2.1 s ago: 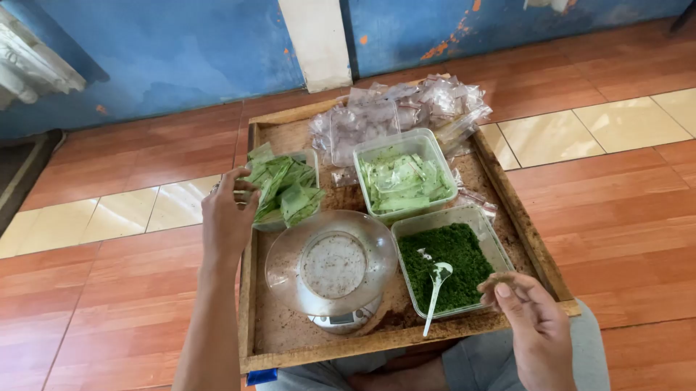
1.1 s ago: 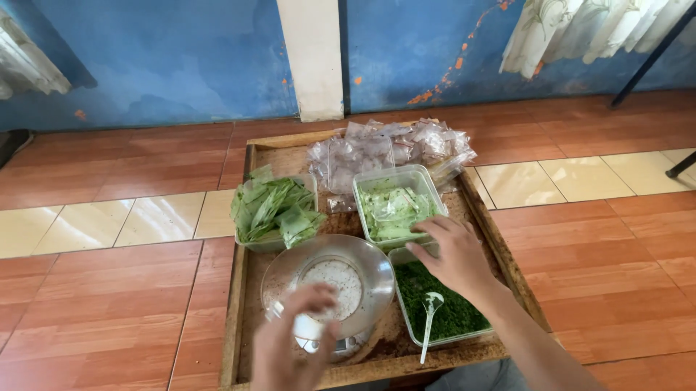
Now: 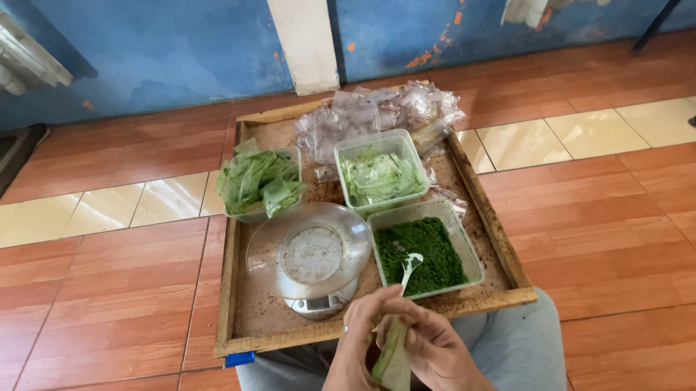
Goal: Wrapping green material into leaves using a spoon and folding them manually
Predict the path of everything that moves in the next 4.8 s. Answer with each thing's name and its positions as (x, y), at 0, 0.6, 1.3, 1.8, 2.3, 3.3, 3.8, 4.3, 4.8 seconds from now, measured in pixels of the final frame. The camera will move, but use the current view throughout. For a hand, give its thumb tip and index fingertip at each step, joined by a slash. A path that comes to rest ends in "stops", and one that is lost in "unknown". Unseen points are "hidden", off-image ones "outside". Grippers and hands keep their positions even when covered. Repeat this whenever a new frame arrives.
white plastic spoon: (408, 273) (408, 273) (408, 273) (408, 273) (408, 273) (428, 248) (449, 244) (402, 224) (398, 229)
small green-stained plastic pouch: (393, 354) (393, 365) (416, 368) (399, 348) (397, 347) (392, 332) (413, 326) (423, 325) (422, 325)
left hand: (397, 340)/(402, 287) (440, 380)/(406, 317) (426, 344)/(437, 330) (434, 377)/(423, 326) (434, 377)/(426, 335) (418, 332)/(412, 321) (438, 327)/(428, 311) stops
right hand: (409, 331)/(383, 305) (393, 332)/(368, 316) (415, 337)/(386, 323) (415, 376)/(404, 349) (413, 367)/(421, 366) (429, 255)/(425, 246) (471, 249)/(470, 246) (423, 234)/(412, 226) (425, 233)/(410, 229)

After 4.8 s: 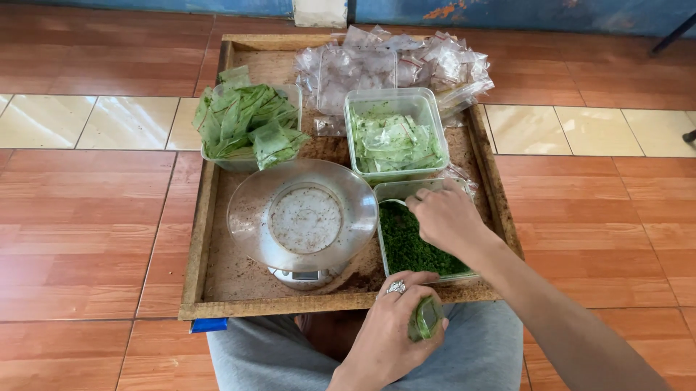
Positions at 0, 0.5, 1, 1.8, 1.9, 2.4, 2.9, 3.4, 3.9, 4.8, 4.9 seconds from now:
white plastic spoon: (399, 202) (414, 246) (430, 256) (429, 256) (430, 255) (432, 243) (452, 218) (438, 213) (436, 215) (418, 231) (421, 218)
right hand: (430, 212)/(413, 205) (443, 251)/(419, 246) (457, 254)/(445, 264) (436, 255)/(453, 271) (438, 254)/(453, 269) (435, 241)/(452, 257) (456, 218)/(471, 237) (460, 219)/(451, 212) (459, 225)/(452, 228) (445, 238)/(431, 237) (442, 229)/(436, 223)

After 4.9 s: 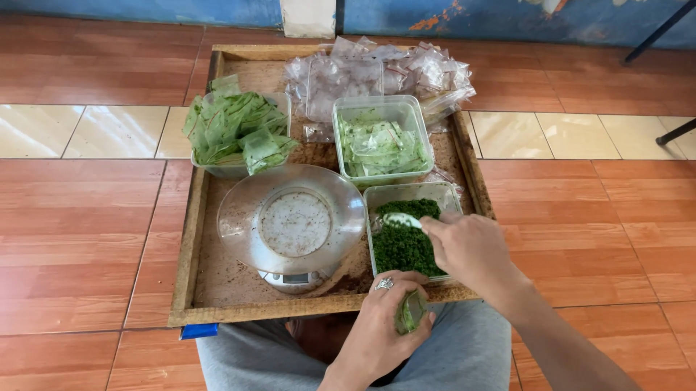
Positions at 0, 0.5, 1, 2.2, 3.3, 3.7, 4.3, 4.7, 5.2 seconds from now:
white plastic spoon: (409, 220) (414, 227) (432, 218) (409, 255) (409, 241) (405, 219) (407, 227) (410, 223) (422, 247)
right hand: (429, 230)/(423, 225) (438, 234)/(425, 235) (453, 229)/(446, 236) (412, 252)/(413, 260) (434, 247)/(427, 249) (427, 226)/(414, 224) (433, 237)/(421, 239) (430, 231)/(420, 233) (445, 255)/(441, 267)

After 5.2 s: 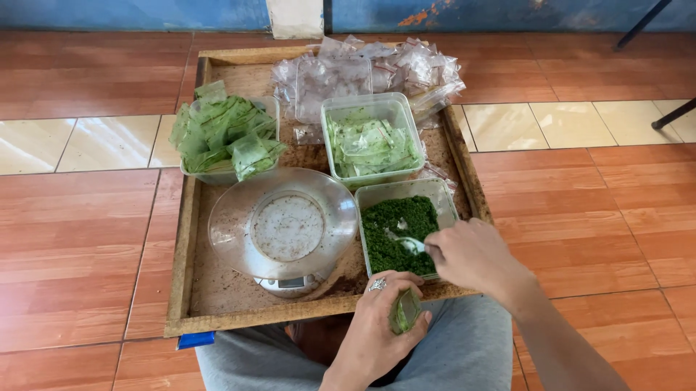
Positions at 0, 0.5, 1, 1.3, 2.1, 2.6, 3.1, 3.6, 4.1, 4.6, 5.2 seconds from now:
white plastic spoon: (416, 244) (412, 235) (436, 229) (424, 230) (418, 233) (453, 208) (464, 220) (462, 255) (473, 223) (412, 216) (422, 213)
small green-stained plastic pouch: (405, 312) (404, 311) (402, 311) (403, 310) (387, 314) (387, 276) (421, 244) (427, 254) (406, 256) (370, 256) (364, 256)
left hand: (430, 316)/(418, 301) (430, 312)/(419, 302) (428, 314)/(417, 300) (428, 316)/(419, 300) (416, 313)/(408, 304) (418, 275)/(401, 275) (439, 250)/(420, 235) (461, 262)/(454, 240) (441, 263)/(426, 248) (413, 253)/(396, 240) (404, 254)/(387, 240)
right hand: (440, 251)/(436, 264) (422, 231)/(422, 201) (443, 215)/(445, 222) (423, 227)/(423, 226) (435, 217)/(429, 219) (492, 190)/(486, 191) (491, 201)/(481, 199) (454, 262)/(442, 260) (509, 217)/(496, 206) (420, 199)/(418, 207) (442, 193)/(437, 196)

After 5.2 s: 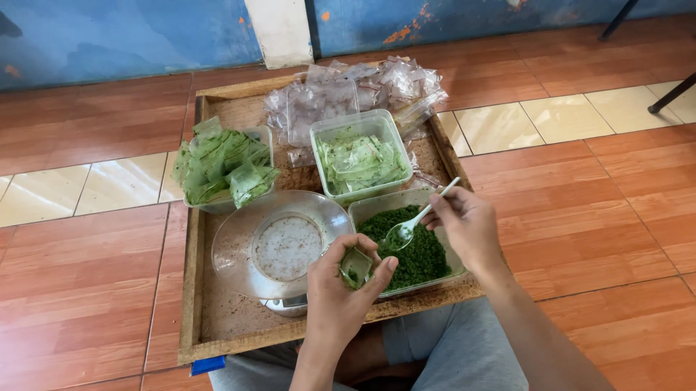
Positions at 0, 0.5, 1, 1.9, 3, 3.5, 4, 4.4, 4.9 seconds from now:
white plastic spoon: (414, 222) (446, 210) (456, 207) (440, 259) (406, 234) (409, 239) stops
small green-stained plastic pouch: (356, 267) (375, 261) (393, 252) (413, 263) (353, 266) (340, 264) (388, 250) (384, 247) (383, 246)
left hand: (393, 262)/(376, 250) (407, 259)/(393, 243) (418, 255)/(395, 217) (456, 291)/(442, 223) (387, 261)/(371, 223) (372, 256)/(350, 217) (419, 246)/(398, 214) (416, 242)/(393, 211) (413, 241)/(389, 208)
right hand: (431, 201)/(428, 203) (470, 189)/(465, 193) (486, 183)/(480, 181) (440, 265)/(433, 259) (416, 226)/(413, 223) (418, 227)/(414, 230) (417, 227)/(418, 226) (419, 222)/(419, 225) (420, 227)/(419, 225)

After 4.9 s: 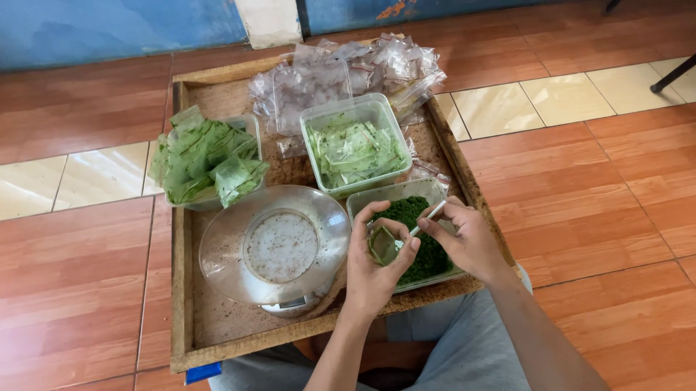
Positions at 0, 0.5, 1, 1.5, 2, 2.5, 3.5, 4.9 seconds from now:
white plastic spoon: (413, 232) (425, 221) (459, 203) (422, 247) (422, 253) (464, 231) (448, 253) (474, 202)
small green-stained plastic pouch: (383, 245) (382, 247) (399, 242) (406, 252) (405, 256) (403, 253) (351, 207) (394, 231)
left hand: (415, 240)/(388, 204) (413, 242)/(388, 206) (424, 245)/(385, 198) (434, 253)/(407, 205) (435, 256)/(415, 212) (432, 254)/(412, 210) (403, 215)/(358, 148) (419, 243)/(380, 170)
right hand: (421, 221)/(419, 218) (445, 205)/(441, 204) (503, 180)/(495, 180) (442, 251)/(427, 252) (438, 252)/(425, 259) (523, 238)/(506, 224) (460, 246)/(456, 242) (524, 192)/(525, 181)

